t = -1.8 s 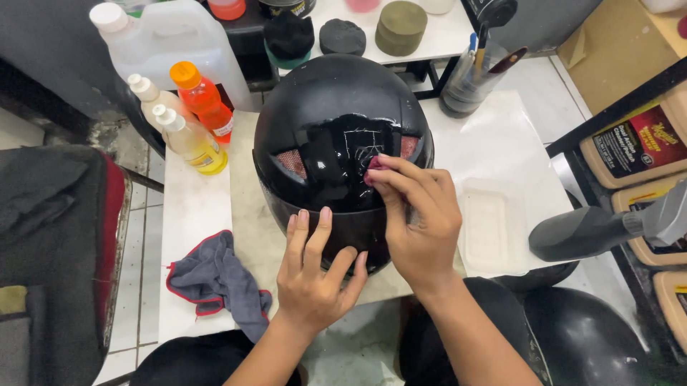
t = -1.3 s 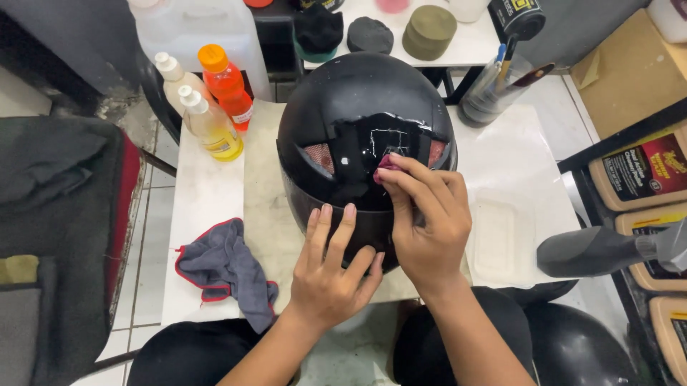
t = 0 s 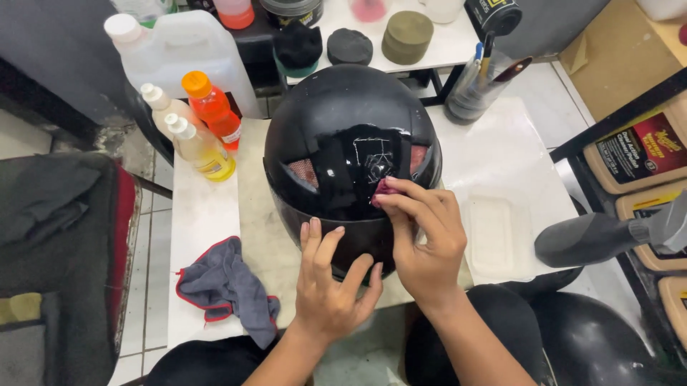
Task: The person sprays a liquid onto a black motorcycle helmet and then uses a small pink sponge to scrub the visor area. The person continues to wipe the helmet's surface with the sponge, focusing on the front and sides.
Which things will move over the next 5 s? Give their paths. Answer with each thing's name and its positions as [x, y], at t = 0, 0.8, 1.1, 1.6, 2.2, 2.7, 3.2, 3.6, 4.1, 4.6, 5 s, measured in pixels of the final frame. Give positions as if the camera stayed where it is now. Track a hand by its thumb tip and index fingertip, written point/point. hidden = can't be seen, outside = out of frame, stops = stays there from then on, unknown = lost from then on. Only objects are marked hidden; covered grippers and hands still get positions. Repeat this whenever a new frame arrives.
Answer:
small pink sponge: [382, 191] [376, 203] [375, 186] [365, 179] [373, 185] [369, 199] [357, 191] [351, 189] [351, 182] [347, 176] [362, 184]
left hand: [377, 264]/[369, 258] [380, 263]/[372, 257] [381, 262]/[372, 258] [382, 263]/[374, 257] [379, 262]/[372, 258] [378, 263]/[370, 257] [378, 265]/[370, 257] [378, 263]/[369, 256] [378, 262]/[369, 258] [384, 274]/[368, 243] [385, 270]/[370, 249]
right hand: [390, 199]/[379, 198] [388, 211]/[373, 212] [383, 196]/[369, 193] [378, 189]/[364, 180] [377, 181]/[415, 136] [366, 181]/[406, 147] [367, 196]/[362, 195] [355, 192]/[351, 181] [381, 190]/[351, 195] [353, 196]/[361, 164] [351, 193]/[356, 180]

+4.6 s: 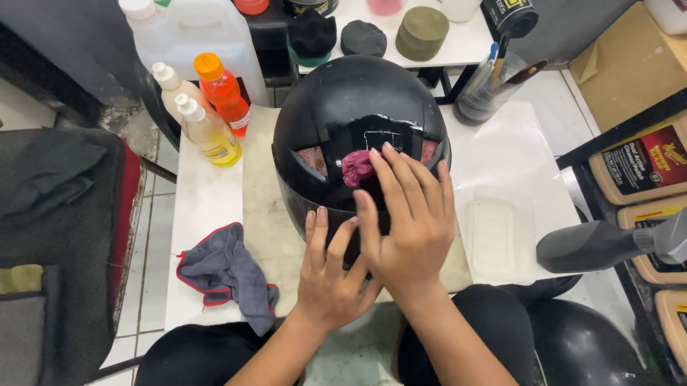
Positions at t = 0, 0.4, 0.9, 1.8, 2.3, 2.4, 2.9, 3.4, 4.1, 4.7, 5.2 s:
small pink sponge: [357, 167] [371, 176] [362, 176] [392, 162] [390, 166] [360, 170] hidden hidden [382, 156] [374, 152] [380, 160]
left hand: [387, 269]/[372, 237] [388, 265]/[374, 243] [385, 265]/[372, 238] [380, 254]/[371, 253] [380, 255]/[371, 253] [377, 257]/[371, 251] [381, 265]/[373, 249] [387, 269]/[374, 247] [380, 259]/[371, 262] stops
right hand: [362, 188]/[372, 156] [359, 185]/[366, 172] [359, 212]/[341, 182] [390, 177]/[391, 154] [385, 178]/[390, 157] [360, 183]/[355, 163] [359, 191]/[343, 171] [350, 201]/[328, 183] [388, 169]/[377, 148] [382, 161]/[371, 139] [389, 174]/[378, 151]

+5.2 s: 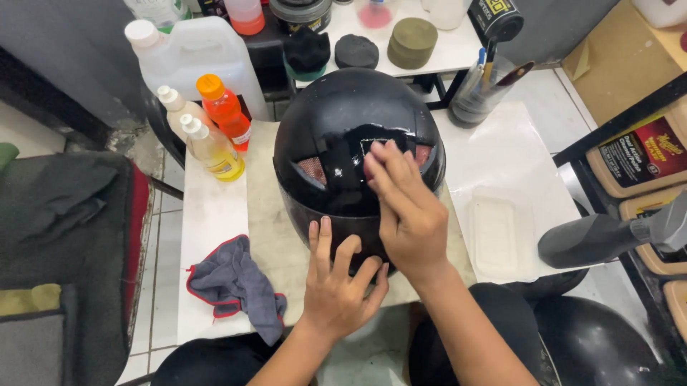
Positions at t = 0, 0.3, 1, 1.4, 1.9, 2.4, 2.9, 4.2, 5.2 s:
small pink sponge: [371, 166] [378, 176] [386, 184] [390, 188] [409, 183] [431, 168] [434, 165] [429, 139] [441, 151]
right hand: [382, 179]/[369, 158] [388, 190]/[378, 169] [385, 212]/[364, 198] [398, 201]/[389, 185] [407, 197]/[411, 184] [428, 184]/[436, 164] [432, 178]/[439, 160] [433, 149]/[431, 133] [445, 161]/[446, 143]

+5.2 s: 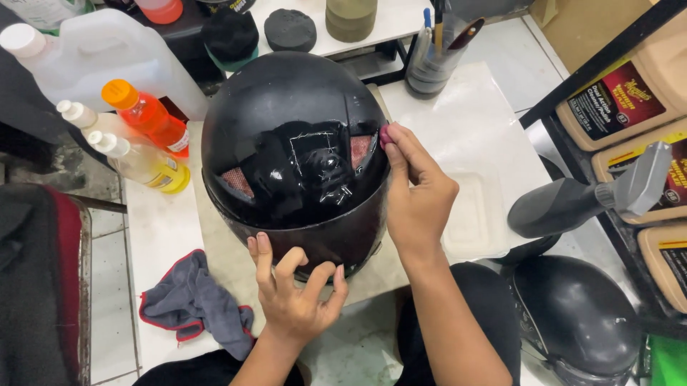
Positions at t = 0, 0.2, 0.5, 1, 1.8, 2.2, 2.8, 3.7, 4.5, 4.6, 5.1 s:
small pink sponge: [385, 137] [367, 132] [385, 140] [384, 150] [319, 179] [281, 206] hidden hidden hidden hidden hidden
left hand: [336, 266]/[332, 271] [337, 268]/[333, 271] [336, 265]/[332, 270] [337, 265]/[333, 268] [333, 271]/[325, 270] [318, 280]/[313, 278] [238, 280]/[243, 282] [303, 291]/[275, 293] [313, 300]/[288, 273] [310, 298]/[287, 271] [316, 298]/[291, 268]
right hand: [390, 148]/[389, 127] [374, 146]/[370, 125] [389, 151]/[391, 131] [387, 164]/[387, 144] [334, 192]/[320, 179] [309, 216]/[279, 209] [225, 225]/[200, 218] [214, 224]/[200, 204] [210, 189]/[193, 176] [216, 186]/[197, 175] [206, 194]/[183, 179]

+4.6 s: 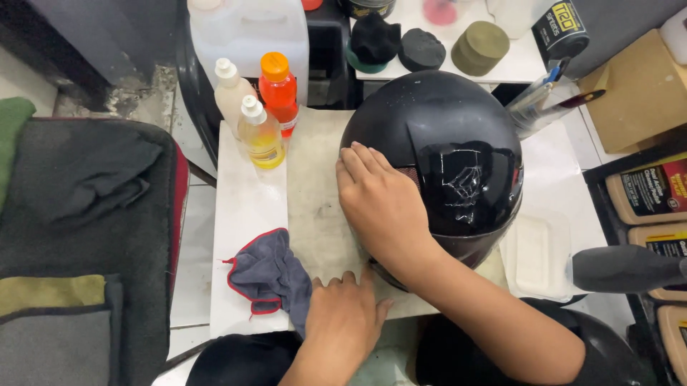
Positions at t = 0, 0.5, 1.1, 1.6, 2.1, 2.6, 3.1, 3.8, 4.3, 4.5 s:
small pink sponge: hidden hidden hidden hidden hidden hidden [477, 210] [482, 223] [460, 262] [513, 239]
left hand: [389, 301]/[364, 269] [394, 302]/[368, 268] [394, 305]/[367, 270] [395, 305]/[367, 273] [397, 306]/[372, 272] [394, 304]/[369, 290] [394, 302]/[364, 293] [390, 290]/[358, 291] stops
right hand: [359, 178]/[344, 163] [363, 184]/[347, 165] [379, 171]/[363, 157] [407, 158]/[378, 145] [347, 163]/[338, 157] [357, 190]/[343, 177] [508, 231]/[469, 219] [491, 235]/[469, 235] [474, 280]/[445, 272] [521, 254]/[505, 246]

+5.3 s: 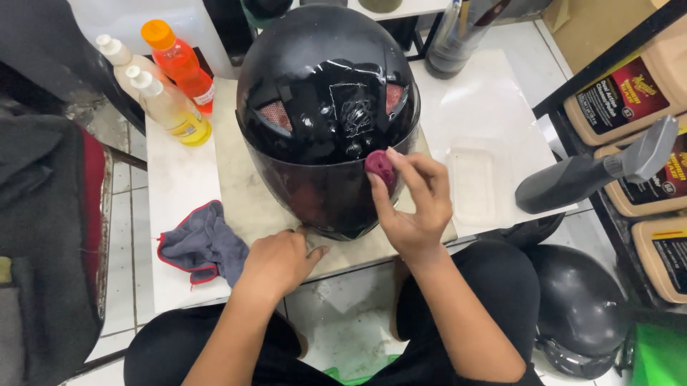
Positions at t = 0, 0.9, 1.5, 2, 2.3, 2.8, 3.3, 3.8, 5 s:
small pink sponge: [379, 167] [378, 160] [323, 196] [337, 203] [396, 164] [398, 162] [404, 155] [416, 141] [399, 153]
left hand: [322, 246]/[297, 239] [323, 249]/[297, 247] [321, 249]/[298, 251] [322, 246]/[293, 261] [328, 247]/[295, 260] [328, 247]/[298, 260] [327, 247]/[297, 260] [330, 251]/[306, 259] [335, 244]/[319, 247]
right hand: [377, 169]/[392, 154] [373, 166]/[372, 155] [324, 203]/[313, 206] [341, 208]/[330, 210] [391, 170]/[392, 163] [392, 168]/[395, 159] [399, 162]/[402, 152] [415, 149]/[416, 139] [394, 163]/[399, 156]

